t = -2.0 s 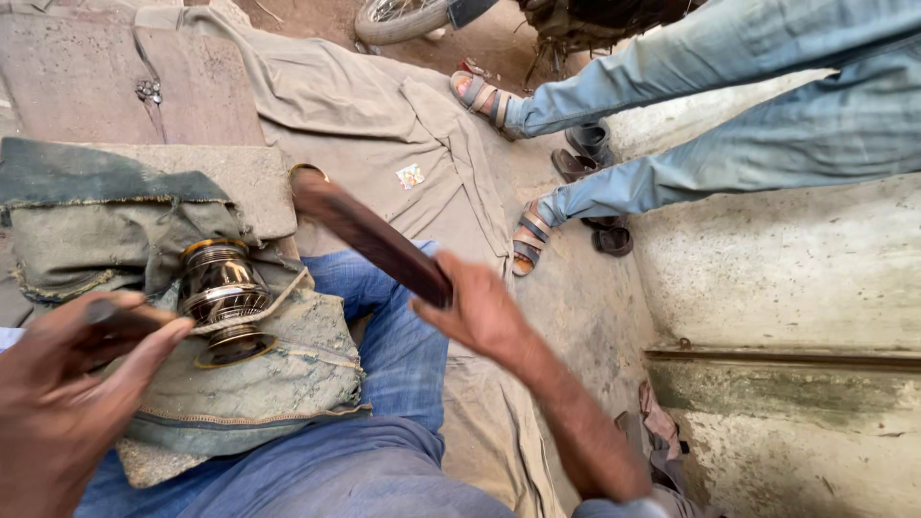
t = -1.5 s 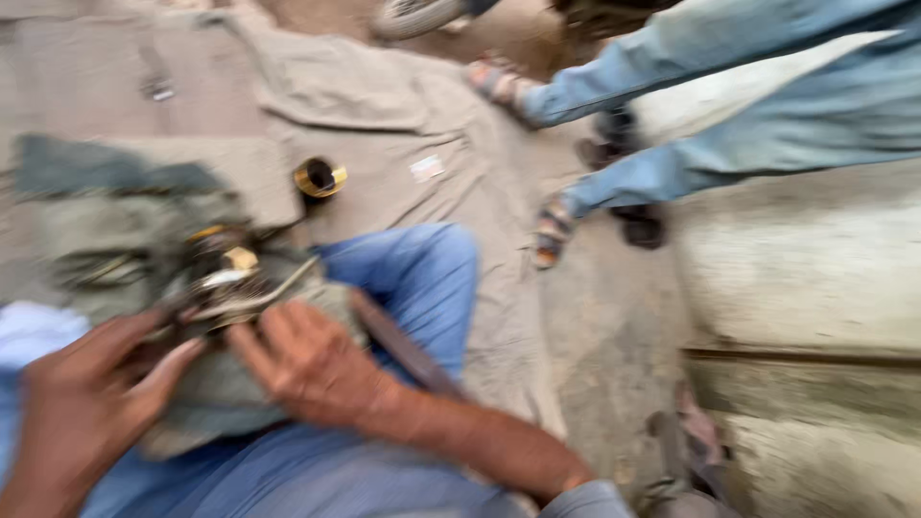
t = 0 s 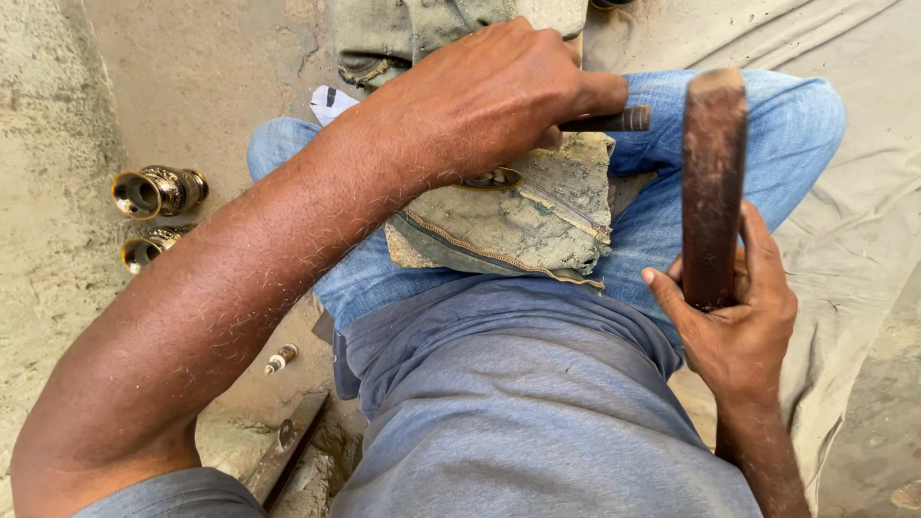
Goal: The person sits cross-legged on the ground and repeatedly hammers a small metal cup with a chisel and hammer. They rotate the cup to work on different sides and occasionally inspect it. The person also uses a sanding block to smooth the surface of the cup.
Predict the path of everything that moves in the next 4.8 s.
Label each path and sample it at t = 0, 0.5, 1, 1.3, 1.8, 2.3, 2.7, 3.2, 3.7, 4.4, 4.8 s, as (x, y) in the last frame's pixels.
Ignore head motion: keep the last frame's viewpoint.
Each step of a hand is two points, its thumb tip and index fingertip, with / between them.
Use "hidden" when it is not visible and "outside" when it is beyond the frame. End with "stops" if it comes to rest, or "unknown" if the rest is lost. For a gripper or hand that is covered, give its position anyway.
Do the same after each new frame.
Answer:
dark wooden mallet stick: (714, 194) (760, 194) (816, 196) (691, 189) (739, 177) (831, 173) (830, 165) (868, 109) (731, 115) (885, 33) (736, 23)
metal chisel: (597, 121) (598, 120) (596, 120) (593, 117) (586, 112) (582, 108) (574, 101) (562, 96) (551, 87) (532, 77) (518, 71)
left hand: (566, 130)/(606, 102) (563, 123)/(600, 101) (562, 105)/(608, 97) (556, 108)/(601, 95) (549, 122)/(589, 92) (546, 124)/(593, 82) (542, 128)/(579, 79) (537, 128)/(562, 67) (529, 123)/(558, 58) (517, 117)/(535, 40) (508, 113)/(516, 32)
right hand: (656, 274)/(741, 205) (673, 255)/(724, 214) (669, 251)/(735, 192) (667, 250)/(723, 205) (674, 240)/(718, 208) (678, 231)/(754, 163) (688, 221)/(760, 155) (716, 214)/(776, 177) (723, 200)/(794, 124) (753, 158)/(822, 80) (763, 153)/(845, 52)

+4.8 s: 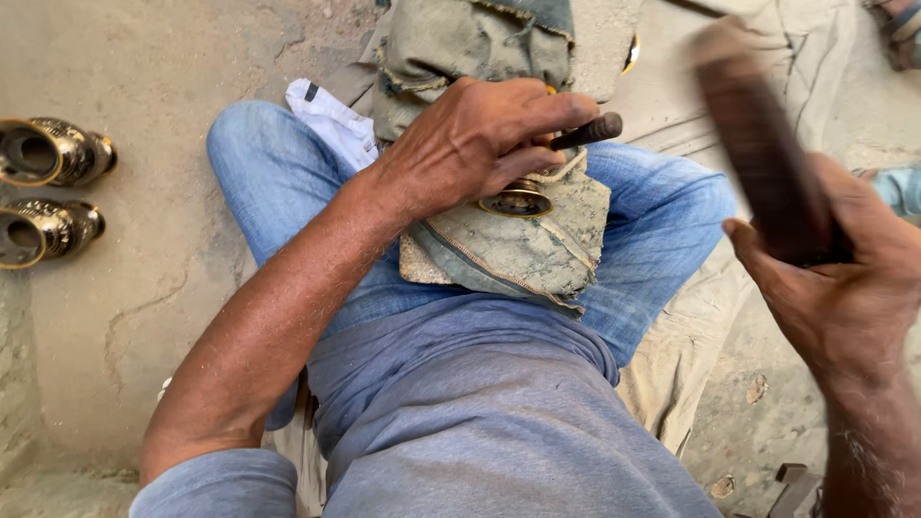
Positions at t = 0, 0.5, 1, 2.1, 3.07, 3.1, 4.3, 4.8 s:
dark wooden mallet stick: (763, 147) (880, 144) (861, 104) (645, 274) hidden hidden (610, 160) (621, 165)
metal chisel: (580, 134) (568, 129) (558, 127) (449, 144) (481, 165) (480, 166) (546, 198) (596, 165)
left hand: (557, 163)/(592, 105) (553, 160)/(580, 100) (547, 155)/(564, 98) (476, 174)/(466, 118) (471, 200)/(478, 149) (469, 200)/(477, 149) (512, 192)/(545, 180) (570, 186)/(609, 150)
right hand: (735, 228)/(793, 176) (737, 205)/(789, 140) (744, 207)/(767, 140) (654, 306)/(703, 245) (528, 202)/(528, 184) (528, 211)/(528, 189) (588, 263)/(587, 181) (585, 236)/(606, 167)

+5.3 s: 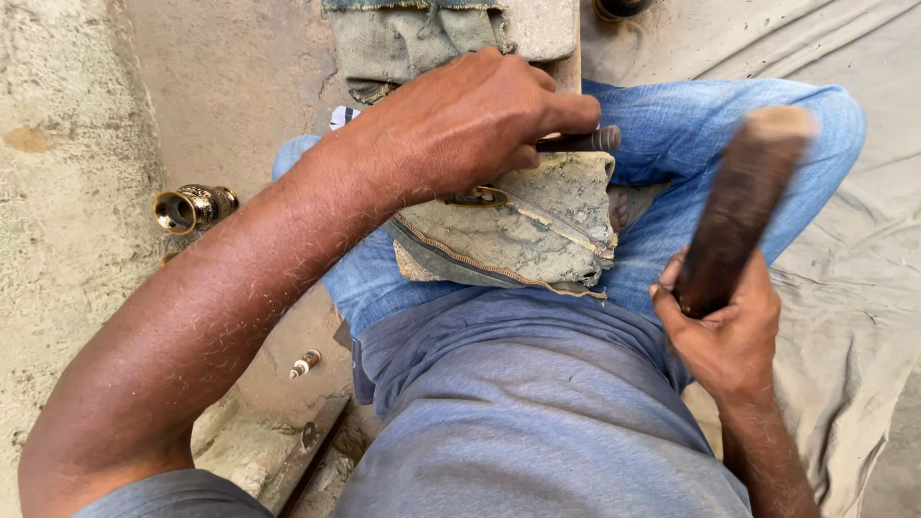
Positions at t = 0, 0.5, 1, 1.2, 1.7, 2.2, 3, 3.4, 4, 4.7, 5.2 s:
dark wooden mallet stick: (738, 213) (735, 202) (677, 192) (794, 190) (681, 176) (800, 146) (701, 123) (706, 113) (703, 99) (702, 71) (807, 0)
metal chisel: (576, 141) (581, 145) (579, 143) (577, 144) (570, 130) (556, 124) (546, 116) (535, 114) (522, 103) (511, 101) (501, 98)
left hand: (538, 158)/(593, 116) (548, 144)/(591, 125) (548, 155)/(575, 124) (547, 146)/(580, 123) (534, 154)/(578, 108) (532, 147)/(567, 99) (526, 149)/(550, 96) (518, 144)/(535, 89) (512, 136)/(522, 80) (504, 134)/(507, 74) (499, 134)/(495, 70)
right hand: (659, 284)/(692, 254) (669, 278)/(699, 235) (671, 268)/(702, 225) (672, 261)/(712, 224) (675, 244)/(708, 212) (703, 221)/(745, 202) (722, 195)/(749, 186) (738, 172)/(762, 161) (750, 152)/(780, 146) (788, 112)/(832, 119) (774, 100)/(817, 81)

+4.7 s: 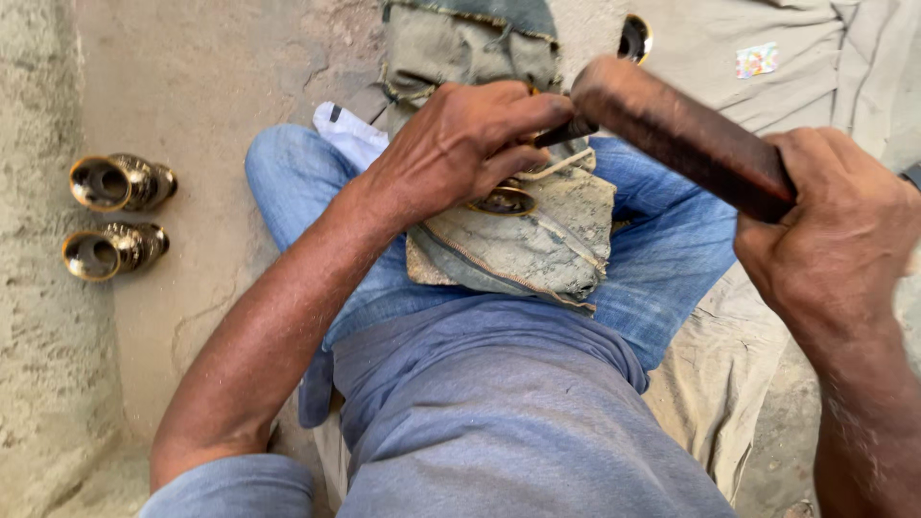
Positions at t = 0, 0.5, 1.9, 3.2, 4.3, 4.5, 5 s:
dark wooden mallet stick: (688, 138) (765, 102) (783, 76) (612, 327) (612, 327) (612, 327) (607, 311)
metal chisel: (561, 131) (555, 126) (530, 110) (473, 127) (483, 227) (498, 234) (409, 157)
engraved black and brass cup: (504, 151) (504, 151) (504, 151) (507, 145) (527, 130) (526, 131) (534, 132)
left hand: (545, 158)/(566, 108) (542, 157)/(558, 102) (529, 144)/(530, 88) (478, 130)/(479, 109) (490, 195)/(524, 168) (506, 199)/(528, 170) (410, 180)/(419, 150)
right hand: (757, 177)/(788, 186) (760, 165)/(793, 156) (803, 144)/(836, 123) (527, 173)/(522, 146) (569, 93)/(576, 49) (579, 138)/(575, 98) (624, 285)/(624, 275)

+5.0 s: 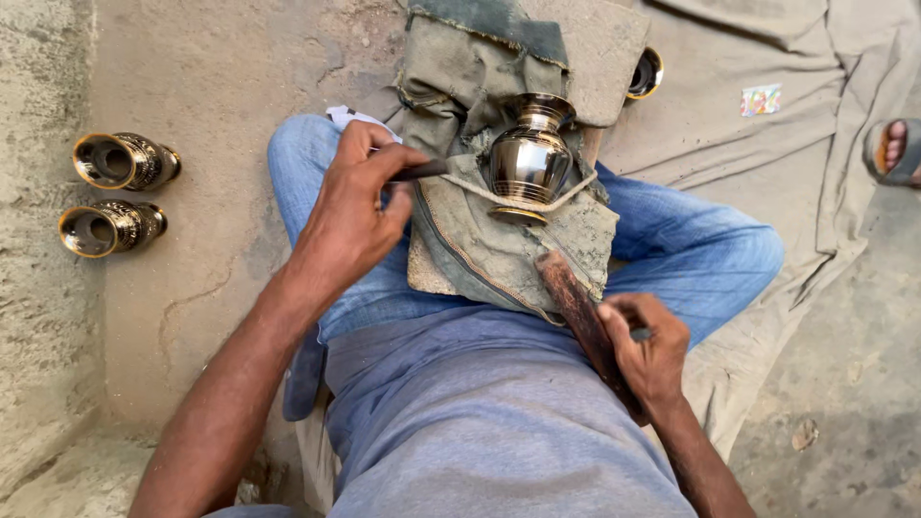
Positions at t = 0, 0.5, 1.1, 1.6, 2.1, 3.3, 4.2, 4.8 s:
dark wooden mallet stick: (590, 331) (706, 289) (776, 200) (718, 183) (779, 175) (779, 114) (817, 112) (841, 97)
metal chisel: (414, 171) (581, 158) (607, 164) (600, 165) (598, 159) (579, 148) (565, 137) (550, 134)
left hand: (413, 194)/(425, 166) (567, 197)/(586, 141) (572, 197)/(611, 141) (569, 197)/(599, 143) (566, 196)/(602, 138) (556, 192)/(584, 119) (550, 190)/(562, 108) (543, 184)/(547, 107)
right hand: (608, 307)/(609, 297) (639, 334)/(654, 320) (703, 236)/(735, 194) (720, 232)/(736, 197) (706, 223)/(727, 179) (720, 196)/(739, 151) (811, 204)/(826, 178) (800, 188)/(821, 153)

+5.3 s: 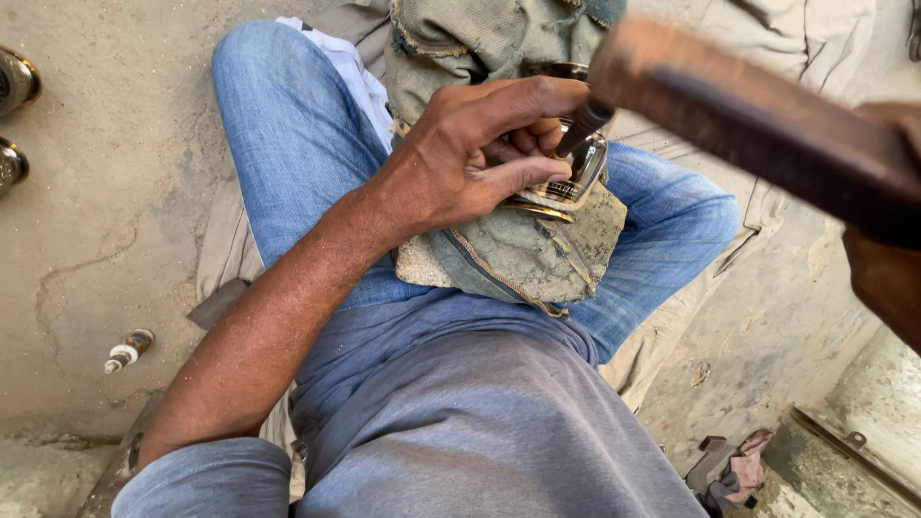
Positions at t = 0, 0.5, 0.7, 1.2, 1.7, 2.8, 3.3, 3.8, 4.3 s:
dark wooden mallet stick: (763, 129) (735, 132) (678, 168) (721, 189) (740, 193) (722, 178) (677, 168) (786, 153) (709, 142)
metal chisel: (578, 132) (509, 103) (520, 111) (611, 147) (626, 165) (626, 161) (621, 155) (631, 145) (632, 144)
left hand: (564, 173)/(582, 95) (507, 158)/(510, 74) (506, 158)/(524, 94) (584, 185)/(614, 129) (584, 189)/(636, 145) (589, 192)/(642, 139) (587, 184)/(633, 132) (589, 182)/(643, 129) (592, 180)/(644, 122)
right hand: (812, 192)/(848, 152) (680, 205)/(691, 163) (610, 223)/(623, 173) (641, 242)/(675, 197) (660, 256)/(687, 237) (686, 236)/(701, 216) (689, 217)/(705, 207) (712, 201)/(733, 192) (720, 204)/(739, 179)

